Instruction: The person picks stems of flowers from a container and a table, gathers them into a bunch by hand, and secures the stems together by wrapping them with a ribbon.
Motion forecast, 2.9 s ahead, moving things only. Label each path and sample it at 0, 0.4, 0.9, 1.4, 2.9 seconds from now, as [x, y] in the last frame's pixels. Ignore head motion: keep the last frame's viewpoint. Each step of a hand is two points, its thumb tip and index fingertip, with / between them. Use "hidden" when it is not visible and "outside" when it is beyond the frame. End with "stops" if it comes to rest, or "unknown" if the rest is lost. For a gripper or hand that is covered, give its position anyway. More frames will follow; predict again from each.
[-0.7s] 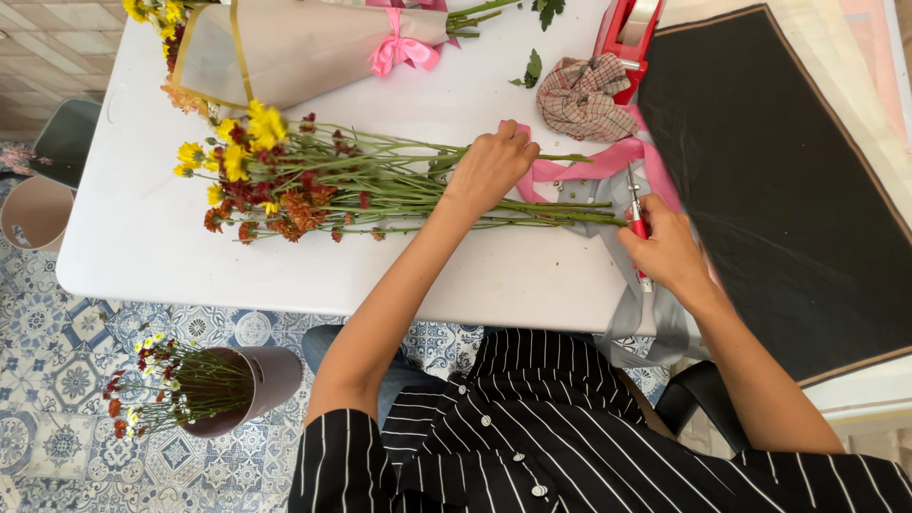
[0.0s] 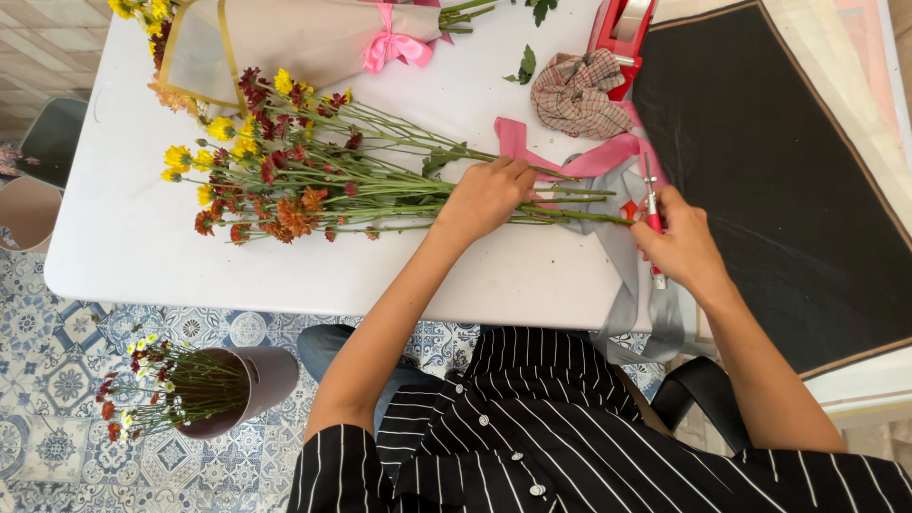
red-handled pruning shears: [653, 217] [627, 236] [624, 232] [617, 232] [628, 250]
right hand: [643, 229]/[643, 214] [605, 242]/[607, 228] [603, 240]/[604, 229] [601, 240]/[598, 244] [610, 254]/[610, 264]

